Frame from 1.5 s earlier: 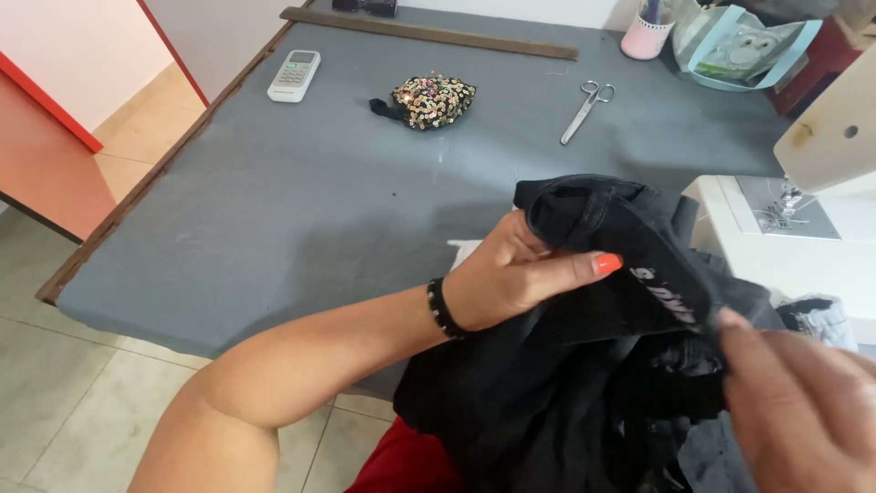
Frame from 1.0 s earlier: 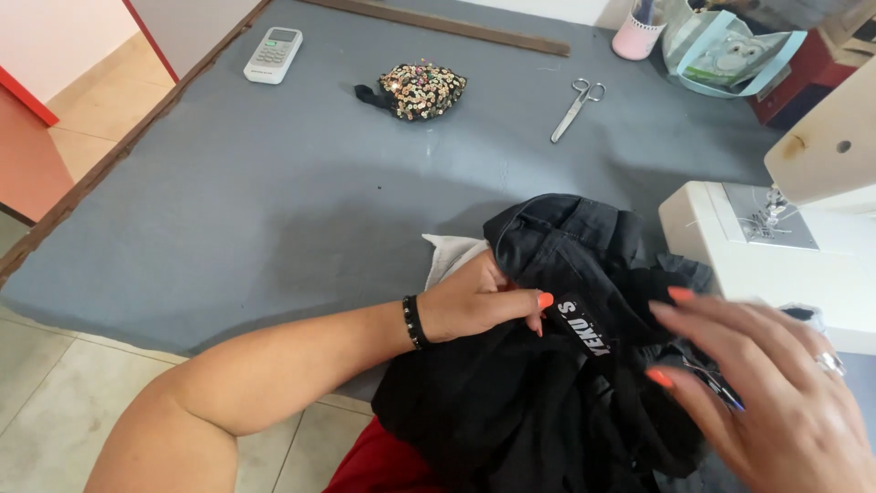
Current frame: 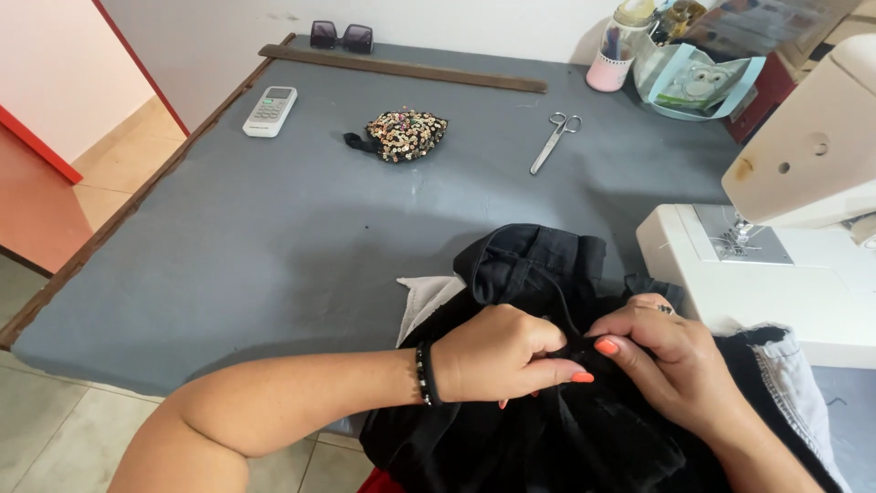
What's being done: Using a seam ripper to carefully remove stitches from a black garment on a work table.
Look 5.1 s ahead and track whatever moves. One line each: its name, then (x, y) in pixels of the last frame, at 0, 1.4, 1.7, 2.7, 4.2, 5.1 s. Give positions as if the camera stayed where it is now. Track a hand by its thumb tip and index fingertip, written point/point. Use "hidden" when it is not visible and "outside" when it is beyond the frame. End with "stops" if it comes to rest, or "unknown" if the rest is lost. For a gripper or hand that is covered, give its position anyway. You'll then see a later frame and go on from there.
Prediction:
black garment with white lining: (575, 397) (554, 401) (543, 405) (565, 405) (557, 397) (573, 398)
blue-handled thread snips (seam ripper): hidden (747, 419) (712, 419) (602, 419) (648, 417) (635, 338)
left hand: (584, 377)/(521, 369) (553, 385)/(513, 390) (550, 387)/(517, 393) (558, 395)/(525, 397) (559, 396)/(520, 401) (592, 385)/(524, 386)
right hand: (604, 339)/(596, 338) (750, 434)/(753, 427) unknown

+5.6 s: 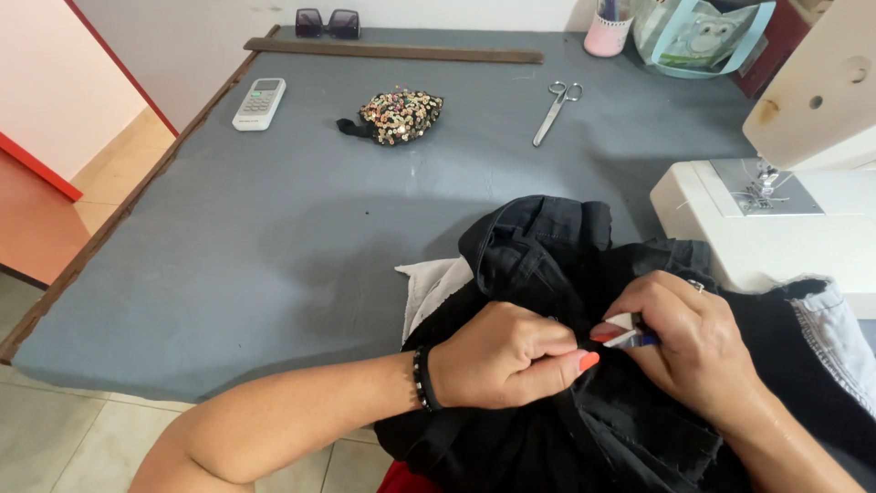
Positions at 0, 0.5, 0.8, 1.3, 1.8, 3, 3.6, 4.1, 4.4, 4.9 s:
black garment with white lining: (595, 377) (600, 375) (599, 386) (582, 385) (559, 373) (567, 373) (583, 375) (586, 375) (582, 371) (590, 375)
blue-handled thread snips (seam ripper): (630, 333) (625, 317) (605, 321) (614, 394) (625, 364) (609, 353) (611, 347) (652, 349) (645, 334) (644, 351)
left hand: (585, 361)/(531, 367) (582, 368)/(540, 374) (589, 362)/(539, 364) (579, 353)/(545, 365) (568, 352)/(526, 359) (571, 353)/(533, 360) (572, 357)/(538, 363) (574, 353)/(542, 375) (566, 356)/(531, 366) (605, 367)/(540, 371)
right hand: (606, 325)/(616, 325) (595, 319)/(601, 314) (591, 319)/(604, 325) (634, 385)/(588, 406) (638, 365)/(619, 400) (618, 350)/(626, 401) (622, 346)/(620, 396) (612, 359)/(609, 316) (607, 343)/(610, 335) (608, 351)/(605, 339)

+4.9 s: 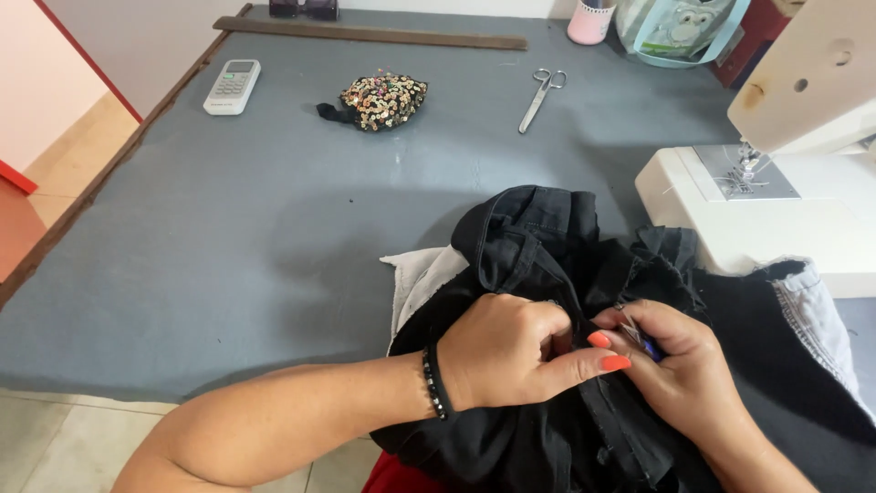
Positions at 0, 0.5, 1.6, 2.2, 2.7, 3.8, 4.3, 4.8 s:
black garment with white lining: (589, 363) (594, 364) (588, 364) (584, 360) (584, 360) (574, 351) stops
blue-handled thread snips (seam ripper): (639, 337) (631, 331) (622, 377) (616, 363) (617, 360) (625, 362) (621, 363) (642, 350)
left hand: (608, 354)/(539, 361) (595, 364)/(546, 365) (585, 344)/(543, 382) (583, 346)/(548, 381) (579, 353)/(544, 372) (576, 345)/(550, 375) (572, 345)/(553, 377) (571, 355)/(548, 374)
right hand: (603, 338)/(600, 326) (596, 344)/(592, 347) (638, 375)/(617, 420) (626, 366)/(643, 415) (630, 361)/(641, 411) (638, 361)/(630, 412) (629, 361)/(625, 412) (647, 352)/(628, 392)

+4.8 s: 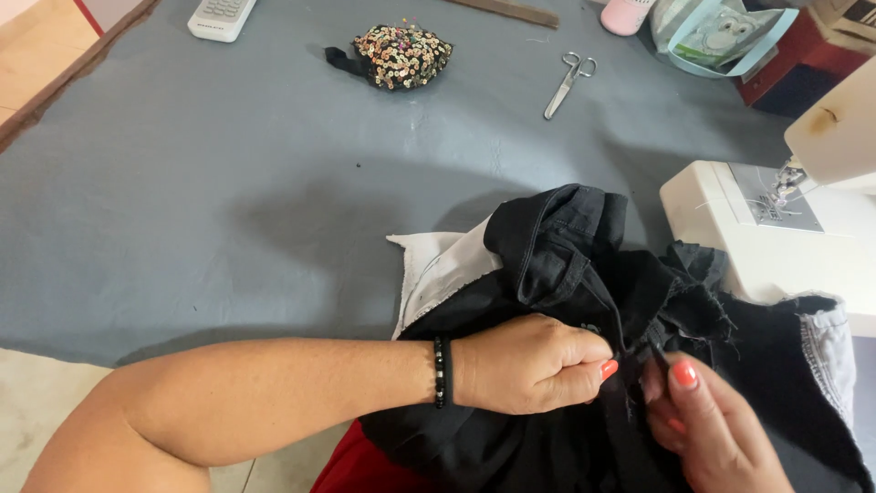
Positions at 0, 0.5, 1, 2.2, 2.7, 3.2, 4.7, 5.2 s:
black garment with white lining: (602, 370) (605, 370) (600, 358) (591, 350) (589, 350) (588, 357) (533, 318) (529, 324)
blue-handled thread snips (seam ripper): (662, 367) (768, 398) (640, 302) (661, 286) (653, 295) (632, 277) (602, 270) (600, 274)
left hand: (607, 370)/(573, 385) (607, 370)/(572, 386) (617, 327)/(543, 347) (614, 333)/(572, 340) (621, 330)/(562, 325) (629, 342)/(609, 353) (574, 261)/(562, 262) (571, 259)/(562, 262)
right hand: (670, 370)/(639, 406) (700, 403)/(720, 377) (604, 318)/(600, 296) (630, 290)/(630, 292) (622, 302)/(614, 304) (606, 287)/(594, 281) (620, 262)/(595, 309) (614, 262)/(594, 309)

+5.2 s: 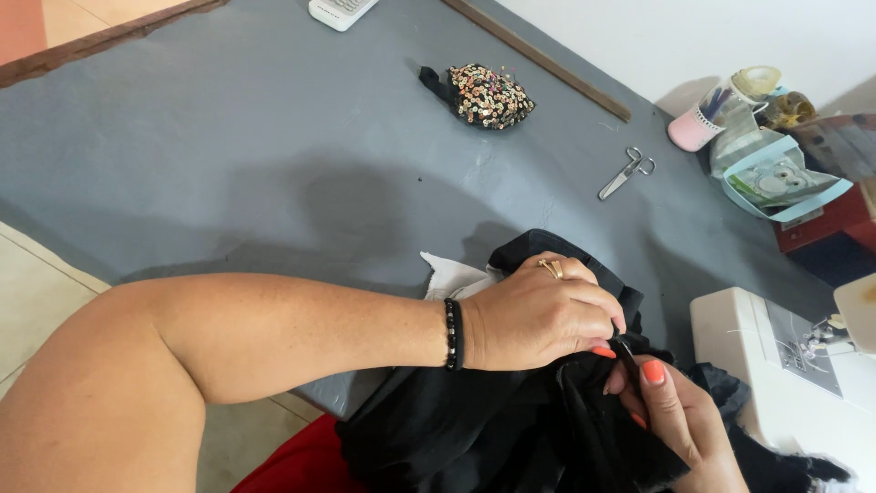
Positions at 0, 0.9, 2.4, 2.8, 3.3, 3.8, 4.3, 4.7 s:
black garment with white lining: (547, 390) (550, 390) (569, 418) (572, 410) (588, 414) (598, 414) (597, 430) (603, 415)
blue-handled thread snips (seam ripper): (630, 364) (631, 368) (671, 364) (648, 362) (639, 381) (668, 378) (649, 362) (690, 413)
left hand: (611, 341)/(599, 340) (610, 353)/(601, 345) (610, 376)/(581, 371) (610, 373)/(562, 383) (635, 397)/(571, 379) (629, 398)/(606, 393) (626, 425)/(633, 413) (626, 361)/(622, 359)
right hand: (649, 358)/(611, 398) (654, 369)/(614, 405) (618, 372)/(616, 346) (616, 360)/(614, 350) (615, 382)/(614, 371) (631, 379)/(615, 375) (610, 359)/(612, 355) (711, 394)/(638, 419)

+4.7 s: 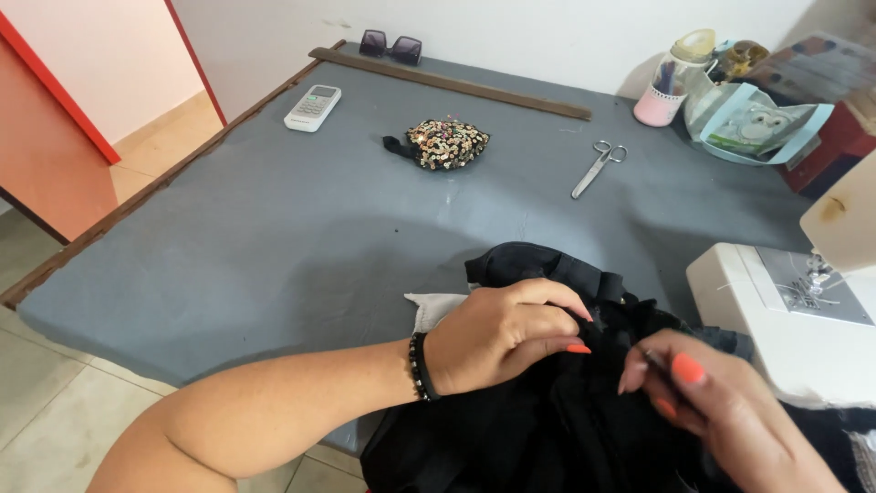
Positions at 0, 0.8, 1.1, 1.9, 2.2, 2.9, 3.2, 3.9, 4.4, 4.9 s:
black garment with white lining: (568, 394) (554, 388) (555, 389) (553, 391) (553, 391) (555, 396) (561, 405) (551, 400) (564, 397) (571, 409)
blue-handled thread snips (seam ripper): (665, 375) (607, 352) (607, 352) (600, 348) (596, 353) (674, 361) (639, 349) (647, 350) (639, 338) (609, 342)
left hand: (573, 340)/(576, 339) (567, 344)/(566, 343) (567, 344)/(565, 345) (568, 346)/(561, 344) (568, 348)/(560, 349) (569, 355)/(548, 358) (569, 358)/(547, 367) (577, 363)/(545, 380) (572, 358)/(553, 368) (595, 399)/(600, 399)
right hand: (672, 350)/(627, 394) (621, 349)/(605, 403) (619, 350)/(605, 402) (612, 348)/(599, 398) (605, 353)/(619, 403) (637, 368)/(624, 327) (600, 355)/(596, 339) (608, 354)/(610, 357) (605, 344)/(596, 349) (600, 362)/(586, 342)

